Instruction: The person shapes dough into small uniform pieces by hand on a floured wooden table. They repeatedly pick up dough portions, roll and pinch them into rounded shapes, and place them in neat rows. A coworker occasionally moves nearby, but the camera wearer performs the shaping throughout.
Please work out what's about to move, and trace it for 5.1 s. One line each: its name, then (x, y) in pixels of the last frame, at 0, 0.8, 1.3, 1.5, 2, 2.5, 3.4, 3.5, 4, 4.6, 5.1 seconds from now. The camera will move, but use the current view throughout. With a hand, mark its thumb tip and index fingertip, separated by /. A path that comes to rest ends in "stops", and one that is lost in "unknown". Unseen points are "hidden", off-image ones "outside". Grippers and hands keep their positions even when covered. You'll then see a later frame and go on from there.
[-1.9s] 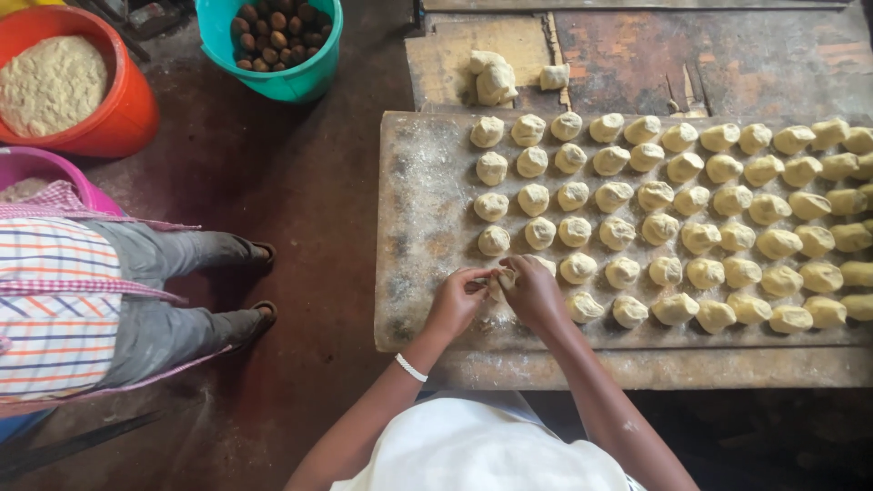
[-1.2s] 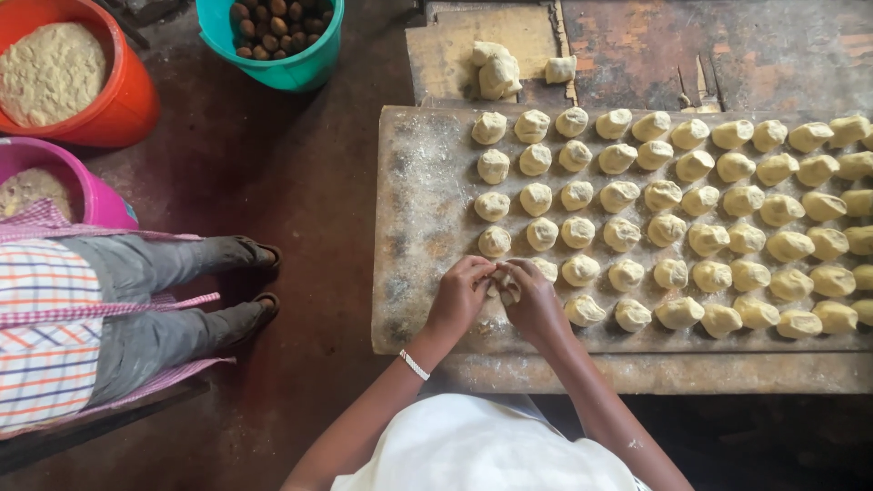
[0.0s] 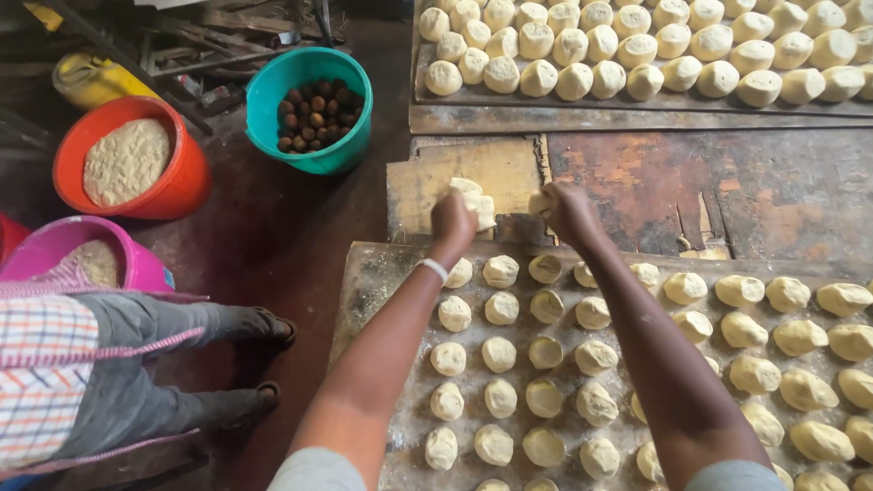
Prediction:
small dough piece: (540, 203) (531, 287) (443, 474) (447, 475) (450, 470) (445, 490) stops
small dough piece: (465, 190) (419, 215) (401, 450) (422, 457) (428, 457) (420, 416) (506, 328) (503, 332) (494, 295) (441, 242) (442, 246)
lump of cut dough: (482, 213) (482, 213) (482, 213) (482, 213) (482, 213) (482, 213) (461, 210) (457, 197) (420, 210) (375, 422) (389, 413)
left hand: (469, 208)/(461, 195) (419, 226)/(418, 209) (428, 437)/(432, 422) (450, 459)/(452, 440) (450, 459)/(449, 443) (402, 409)/(428, 395) (456, 216)/(458, 201) (454, 193)/(455, 182) (397, 214)/(413, 192) (368, 412)/(387, 393) (381, 405)/(395, 389)
right hand: (547, 211)/(544, 191) (541, 287)/(534, 272) (473, 477)/(460, 433) (460, 480)/(459, 442) (464, 468)/(461, 447) (431, 427)/(439, 387) (513, 332)/(506, 314) (512, 334)/(505, 315) (489, 308)/(507, 287) (444, 250)/(437, 228) (442, 242)/(435, 229)

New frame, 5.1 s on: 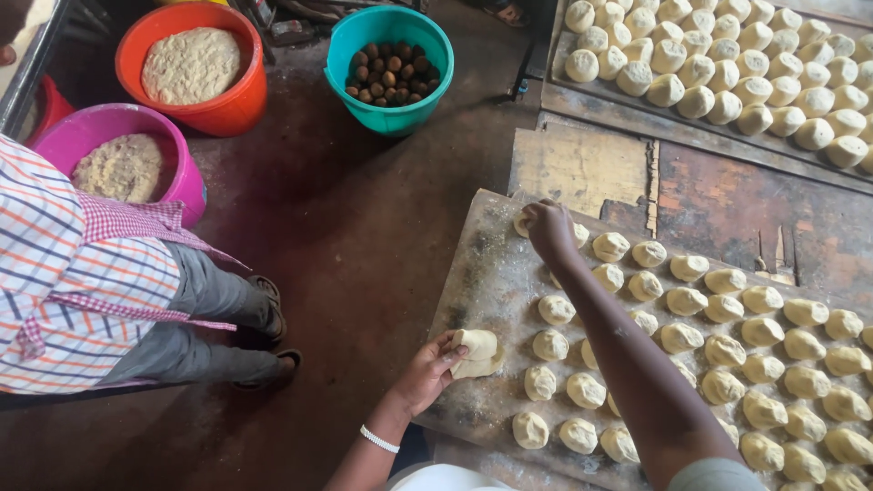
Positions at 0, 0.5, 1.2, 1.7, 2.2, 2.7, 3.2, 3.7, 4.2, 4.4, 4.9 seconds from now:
lump of cut dough: (476, 353) (465, 335) (457, 335) (442, 346) (451, 349) (484, 353) (474, 359) (463, 363) (456, 366) (459, 359) (485, 369)
round dough ball: hidden hidden (542, 314) (515, 254) (513, 257) (521, 268) stops
round dough ball: hidden hidden hidden hidden hidden hidden (519, 325) (513, 298) (510, 307) stops
left hand: (462, 348)/(470, 338) (442, 331)/(458, 315) (440, 329)/(455, 316) (436, 346)/(440, 326) (445, 348)/(452, 329) (482, 361)/(484, 336) (468, 357)/(475, 343) (457, 353)/(463, 347) (452, 357)/(458, 350) (458, 365)/(461, 345) (482, 368)/(492, 350)
right hand: (526, 219)/(521, 206) (499, 268)/(489, 256) (545, 326)/(546, 297) (522, 261)/(515, 238) (512, 257)/(509, 245) (495, 354)/(497, 325) (531, 330)/(529, 314) (504, 312)/(508, 286) (524, 310)/(502, 289) (527, 303)/(508, 288) (496, 384)/(488, 356)

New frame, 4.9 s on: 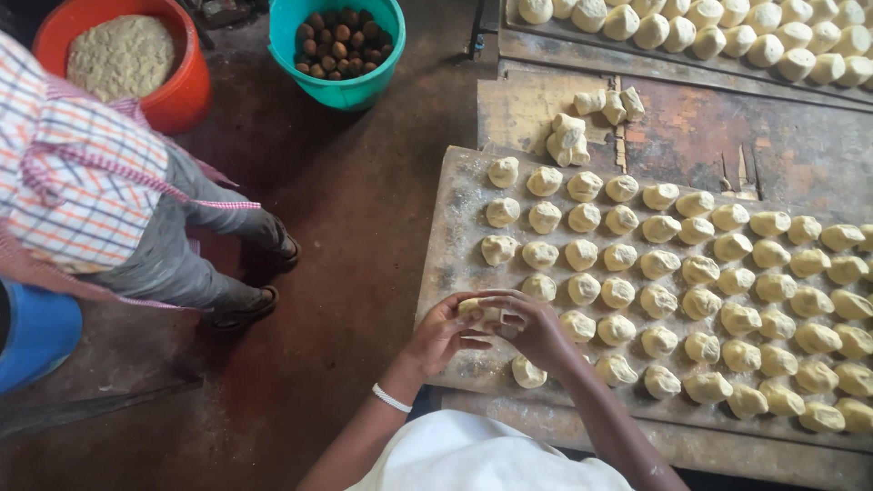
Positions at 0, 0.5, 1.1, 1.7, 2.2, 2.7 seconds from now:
lump of cut dough: (479, 314) (501, 287) (499, 288) (487, 302) stops
left hand: (475, 312)/(484, 296) (495, 298)/(497, 271) (490, 293)/(494, 275) (475, 265)/(480, 240) (548, 142)/(550, 129) (565, 104)/(570, 89)
right hand: (491, 326)/(480, 301) (498, 293)/(498, 268) (511, 288)/(509, 253) (516, 243)/(509, 220) (598, 122)/(621, 101) (604, 111)/(617, 103)

